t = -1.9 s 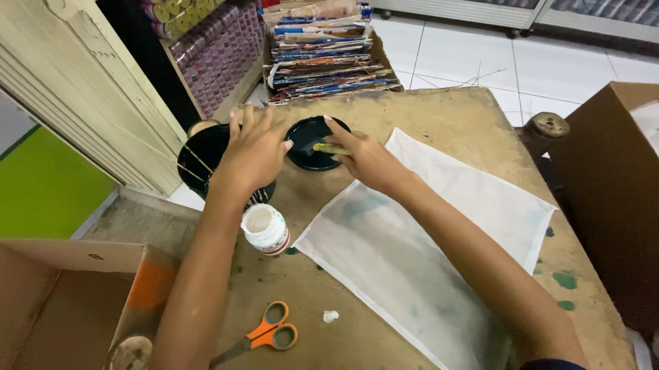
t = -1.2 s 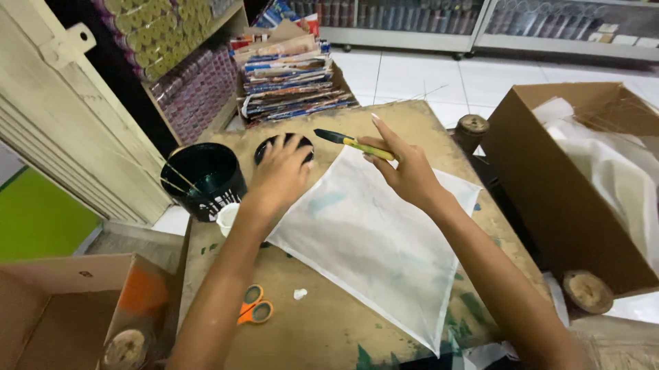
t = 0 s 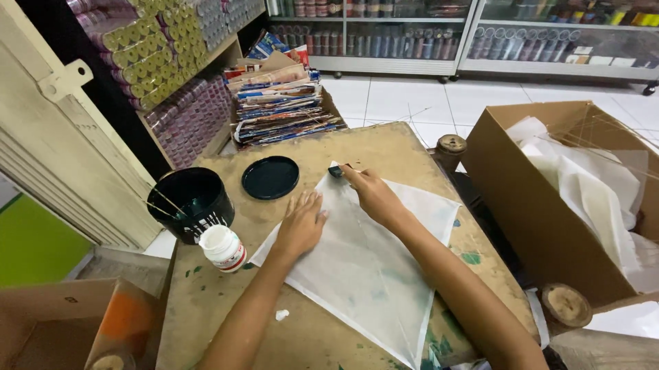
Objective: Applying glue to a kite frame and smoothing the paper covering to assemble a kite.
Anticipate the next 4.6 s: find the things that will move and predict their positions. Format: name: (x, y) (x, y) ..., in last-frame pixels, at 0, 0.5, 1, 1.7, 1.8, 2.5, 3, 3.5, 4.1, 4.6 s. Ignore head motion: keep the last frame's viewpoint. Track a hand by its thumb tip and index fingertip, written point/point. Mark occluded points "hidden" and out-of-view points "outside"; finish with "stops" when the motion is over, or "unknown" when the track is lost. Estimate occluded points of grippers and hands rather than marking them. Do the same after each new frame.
foam brush with yellow handle: (341, 173) (342, 174) (337, 178) (339, 185) (340, 186) (350, 204) (361, 226) (371, 248) stops
left hand: (327, 212)/(321, 196) (333, 215)/(325, 198) (333, 218)/(325, 200) (334, 218)/(325, 199) (333, 218)/(326, 200) (334, 218)/(325, 200) (333, 218)/(326, 199) (332, 217)/(324, 197) (333, 217)/(323, 188) (346, 235)/(343, 206)
right hand: (354, 185)/(343, 169) (350, 186)/(340, 158) (347, 181)/(331, 163) (353, 194)/(336, 168) (357, 196)/(339, 170) (361, 215)/(345, 187) (372, 239)/(352, 208) (383, 272)/(362, 240) stops

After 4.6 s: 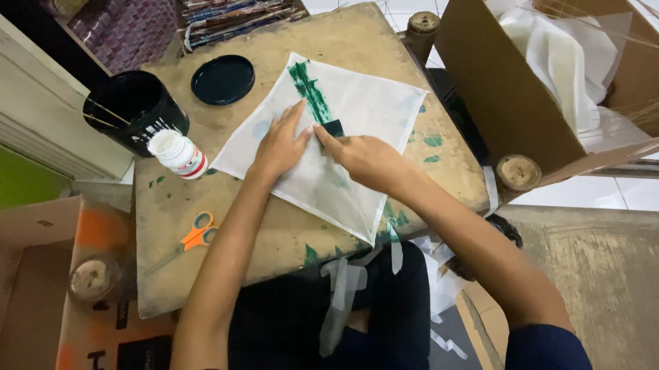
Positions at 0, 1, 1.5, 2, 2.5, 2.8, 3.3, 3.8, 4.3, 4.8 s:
foam brush with yellow handle: (333, 135) (348, 175) (359, 209) (363, 212) (366, 229) (383, 273) (373, 216) (246, 90) (129, 63) (125, 79)
left hand: (311, 131)/(305, 101) (304, 134)/(303, 104) (302, 134)/(302, 98) (329, 183)/(326, 149) (327, 188)/(322, 160) (327, 189)/(320, 161) (296, 166)/(299, 143) (181, 121)/(187, 105) (89, 107)/(93, 93) (96, 106)/(100, 95)
right hand: (344, 157)/(318, 126) (374, 198)/(334, 165) (379, 234)/(342, 204) (386, 235)/(348, 201) (382, 258)/(355, 227) (400, 305)/(372, 274) (391, 223)/(405, 168) (253, 74)/(266, 15) (139, 63)/outside (125, 78)/(102, 40)

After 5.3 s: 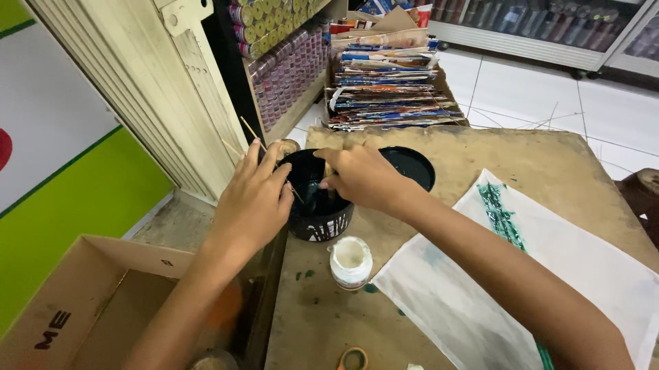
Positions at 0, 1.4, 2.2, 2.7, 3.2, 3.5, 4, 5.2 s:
foam brush with yellow handle: (325, 180) (367, 171) (360, 192) (446, 155) (460, 167) (448, 168) (424, 168) (430, 162)
left hand: (289, 185)/(288, 168) (313, 196)/(309, 176) (328, 206)/(321, 187) (381, 194)/(372, 179) (417, 181)/(411, 169) (406, 176)/(399, 166) (408, 178)/(397, 162) (406, 175)/(391, 160)
right hand: (323, 187)/(316, 157) (370, 167)/(378, 137) (369, 196)/(371, 174) (486, 156)/(484, 142) (473, 167)/(486, 144) (455, 161)/(466, 134) (421, 161)/(424, 137) (431, 162)/(434, 133)

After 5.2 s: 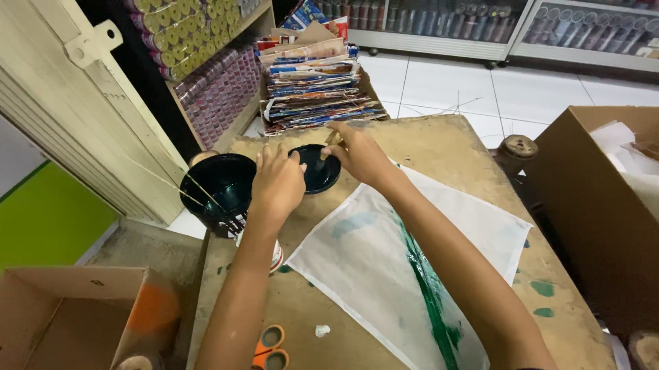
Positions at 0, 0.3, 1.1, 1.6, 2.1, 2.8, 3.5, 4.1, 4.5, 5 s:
foam brush with yellow handle: (325, 151) (326, 153) (331, 160) (367, 142) (456, 151) (453, 172) (411, 178) (409, 176) (404, 178) (390, 179)
left hand: (305, 165)/(295, 154) (304, 163)/(295, 152) (295, 163)/(288, 155) (312, 162)/(305, 150) (363, 209)/(355, 193) (357, 209)/(353, 188) (363, 219)/(362, 198) (360, 219)/(361, 197) (360, 219)/(361, 197) (374, 231)/(367, 204)
right hand: (326, 150)/(324, 126) (327, 156)/(328, 134) (323, 171)/(325, 149) (377, 144)/(383, 117) (491, 151)/(492, 131) (466, 180)/(480, 154) (412, 193)/(417, 172) (409, 190)/(412, 173) (406, 193)/(408, 175) (393, 185)/(390, 171)

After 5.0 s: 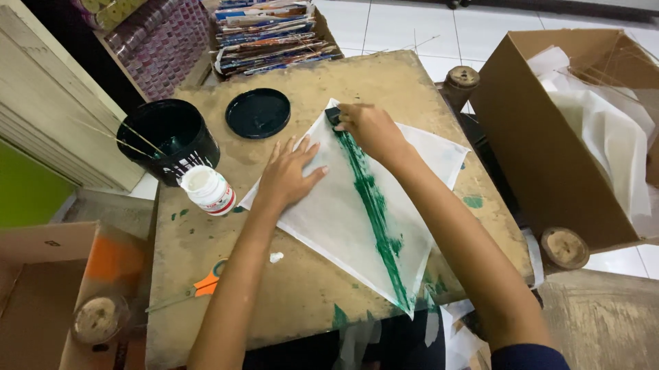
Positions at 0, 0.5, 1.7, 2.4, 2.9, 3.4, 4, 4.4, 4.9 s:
foam brush with yellow handle: (339, 118) (338, 122) (354, 161) (367, 202) (365, 198) (367, 211) (380, 270) (383, 283) (382, 283)
left hand: (325, 169)/(319, 145) (328, 171)/(319, 148) (326, 163)/(320, 147) (327, 153)/(321, 143) (340, 194)/(340, 167) (347, 204)/(347, 177) (345, 207)/(343, 179) (345, 205)/(343, 175) (349, 239)/(347, 209)
right hand: (341, 124)/(338, 110) (336, 130)/(341, 121) (356, 181)/(357, 173) (364, 236)/(362, 217) (370, 229)/(367, 213) (368, 249)/(364, 231) (381, 328)/(382, 304) (389, 340)/(381, 320) (387, 342)/(382, 324)

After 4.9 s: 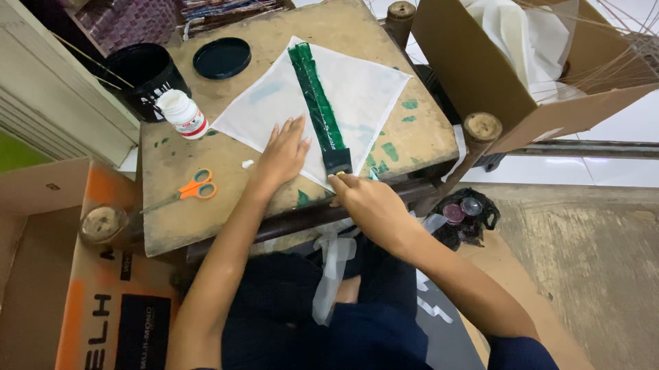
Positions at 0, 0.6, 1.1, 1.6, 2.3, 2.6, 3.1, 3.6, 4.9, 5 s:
foam brush with yellow handle: (339, 171) (344, 194) (348, 166) (315, 60) (235, 48) (229, 59) (227, 67) stops
left hand: (308, 139)/(305, 117) (309, 140)/(303, 117) (287, 120)/(286, 98) (231, 62)/(233, 48) (198, 42)/(195, 31) (196, 47)/(191, 48) (248, 60)/(247, 62) (278, 82)/(270, 72) (270, 94)/(257, 86) (264, 87)/(262, 87)
right hand: (339, 196)/(333, 182) (347, 233)/(340, 216) (361, 205)/(350, 178) (313, 72)/(311, 45) (229, 40)/(225, 27) (220, 49)/(217, 33) (298, 65)/(289, 37) (346, 84)/(338, 57) (355, 95)/(352, 72) (355, 97)/(353, 71)

